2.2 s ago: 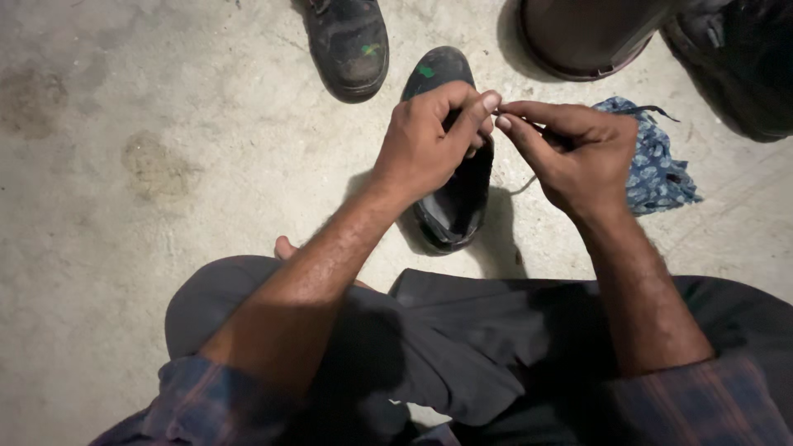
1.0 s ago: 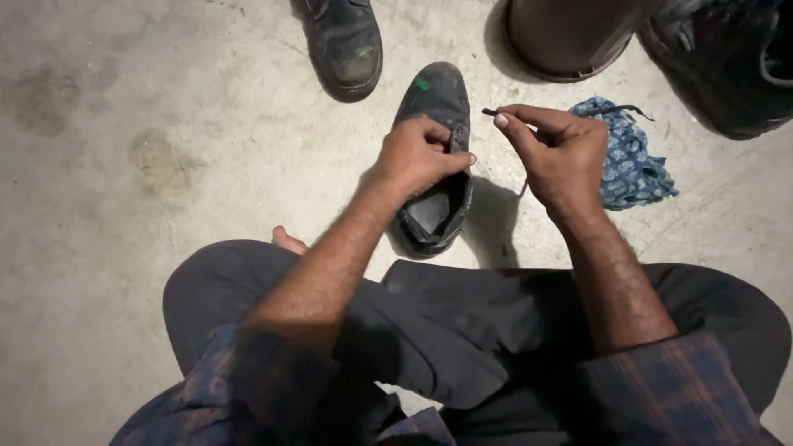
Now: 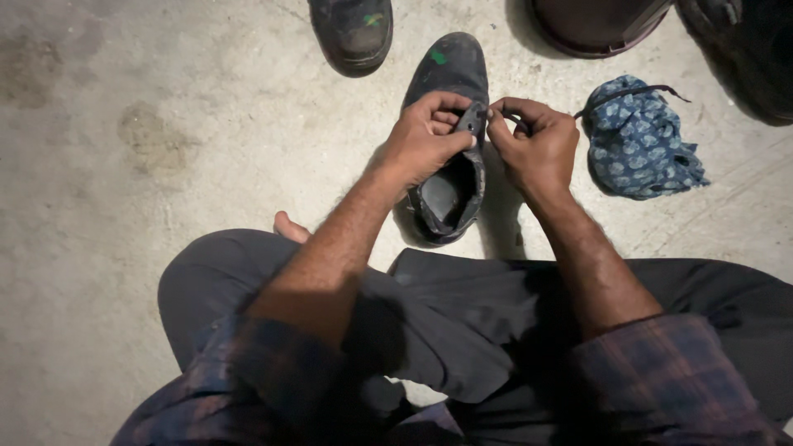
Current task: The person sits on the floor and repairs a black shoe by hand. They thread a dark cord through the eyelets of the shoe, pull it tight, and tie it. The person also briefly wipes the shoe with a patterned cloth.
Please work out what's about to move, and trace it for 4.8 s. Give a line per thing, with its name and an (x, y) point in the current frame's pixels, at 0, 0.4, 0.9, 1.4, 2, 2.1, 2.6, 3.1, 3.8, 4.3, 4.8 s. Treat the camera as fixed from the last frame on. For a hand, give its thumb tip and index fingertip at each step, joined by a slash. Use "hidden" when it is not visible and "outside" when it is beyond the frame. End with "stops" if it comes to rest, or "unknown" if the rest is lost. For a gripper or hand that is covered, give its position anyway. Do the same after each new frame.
dark shoelace: (520, 123) (525, 115) (534, 116) (532, 116) (527, 123) (528, 123) (536, 119) (528, 124) (520, 124) (516, 129) (515, 129)
left hand: (471, 141)/(469, 105) (481, 125)/(460, 86) (492, 108)/(493, 76) (481, 94)/(479, 92) (479, 81)/(471, 96) (480, 84)/(473, 98) (496, 109)/(469, 111) (470, 122)/(464, 90) stops
right hand: (490, 114)/(492, 110) (496, 105)/(496, 102) (501, 99)/(498, 94) (495, 99)/(494, 95) (485, 102)/(489, 88) (486, 100)/(490, 87) (503, 100)/(504, 97) (498, 113)/(497, 112) (492, 110)/(499, 101) (489, 115)/(496, 106) (481, 117)/(491, 102)

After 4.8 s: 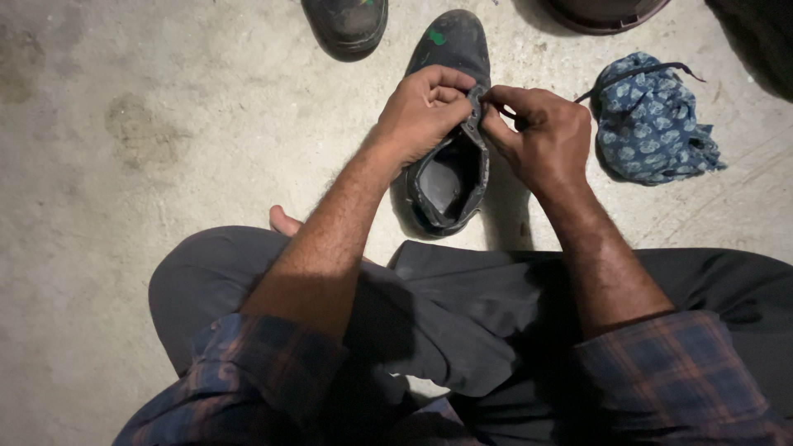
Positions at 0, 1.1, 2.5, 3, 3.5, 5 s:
dark shoelace: (515, 118) (515, 114) (534, 103) (526, 101) (524, 103) (517, 96)
right hand: (481, 106)/(491, 90) (488, 101)/(494, 86) (497, 95)/(499, 86) (496, 102)/(497, 82) (496, 96)/(497, 79) (501, 105)/(500, 76)

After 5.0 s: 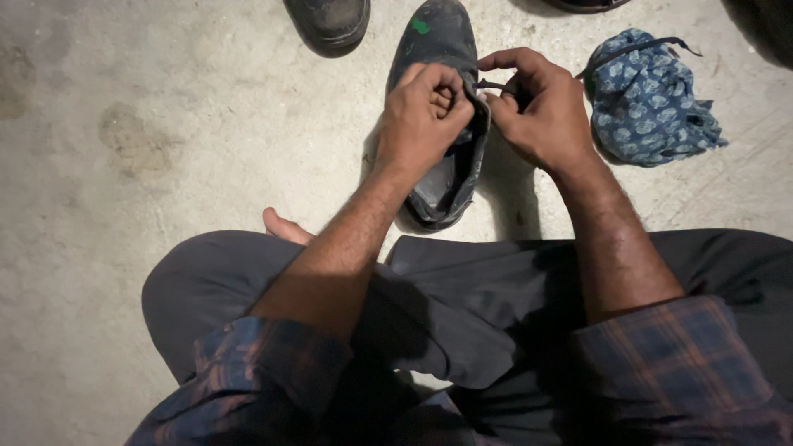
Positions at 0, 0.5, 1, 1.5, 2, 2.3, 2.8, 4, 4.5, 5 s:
dark shoelace: (506, 87) (510, 87) (519, 94) (518, 95) (518, 110) (523, 107) (516, 137) (510, 162) stops
left hand: (466, 99)/(459, 90) (466, 103)/(461, 81) (464, 96)/(461, 89) (463, 98)/(461, 78) (454, 89)/(450, 88) (444, 86)/(452, 77) (456, 91)/(454, 87) (460, 99)/(451, 91) stops
right hand: (490, 97)/(487, 67) (496, 81)/(492, 73) (488, 85)/(488, 81) (487, 86)/(485, 80) (474, 100)/(480, 78) (481, 94)/(484, 78) (491, 85)/(482, 75) (488, 96)/(484, 84) (480, 91)/(482, 86) (479, 88)/(480, 81)

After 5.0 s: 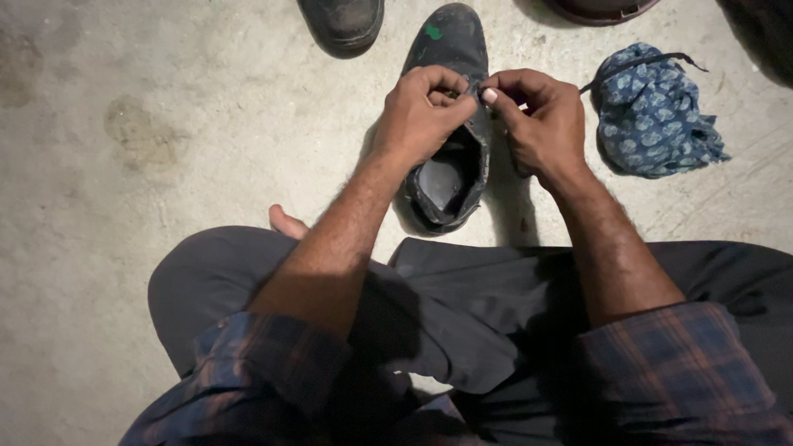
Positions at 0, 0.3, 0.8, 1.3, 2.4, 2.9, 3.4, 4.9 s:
dark shoelace: (517, 165) (524, 168) (518, 119) (519, 119) (511, 167) (511, 169) (507, 165) (509, 171)
left hand: (473, 102)/(460, 93) (469, 102)/(460, 93) (471, 102)/(460, 93) (472, 101)/(460, 93) (458, 106)/(458, 94) stops
right hand: (487, 95)/(488, 88) (491, 105)/(498, 85) (488, 93)/(492, 85) (487, 93)/(486, 88) (485, 104)/(486, 93) (485, 102)/(485, 92) (486, 98)/(487, 94) (486, 115)/(484, 95)

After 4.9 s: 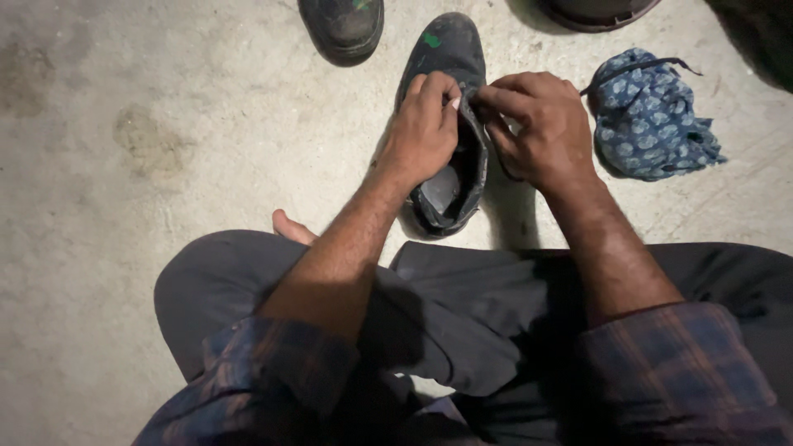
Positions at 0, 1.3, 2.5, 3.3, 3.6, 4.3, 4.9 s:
dark shoelace: (508, 171) (504, 168) (522, 171) (515, 145) (515, 141) (521, 135) (519, 162)
left hand: (452, 102)/(452, 89) (456, 107)/(458, 92) (461, 103)/(460, 89) (454, 106)/(458, 92) (453, 106)/(456, 95) (466, 110)/(459, 89) (464, 97)/(460, 94)
right hand: (484, 114)/(481, 95) (475, 106)/(480, 91) (530, 65)/(504, 84) (489, 147)/(493, 112) (486, 145)/(488, 117) (480, 131)/(493, 98) (504, 113)/(504, 111)

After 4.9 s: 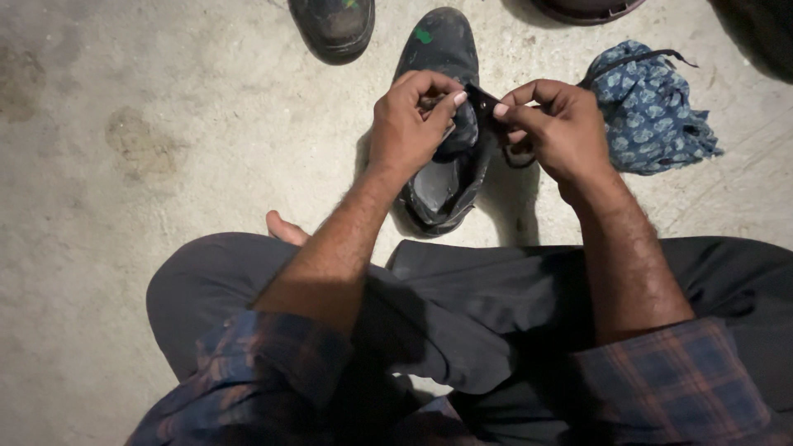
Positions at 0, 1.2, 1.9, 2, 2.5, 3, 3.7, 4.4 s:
dark shoelace: (517, 161) (520, 146) (471, 102) (470, 103) (461, 106) (460, 106) (510, 111) (492, 108)
unlaced black shoe with green mark: (442, 123) (446, 127) (433, 133) (434, 133) (427, 135) (422, 137) (436, 137) (429, 146)
left hand: (460, 96)/(456, 93) (412, 112)/(424, 100) (414, 99)/(419, 94) (413, 96)/(422, 92) (412, 99)/(422, 98) (414, 104)/(424, 97) (414, 104)/(424, 100) (440, 97)/(447, 85)
right hand: (500, 111)/(501, 109) (502, 109)/(486, 95) (477, 107)/(477, 93) (491, 103)/(488, 96) (474, 113)/(464, 89) (463, 104)/(469, 91) (521, 51)/(517, 49) (452, 105)/(456, 65)

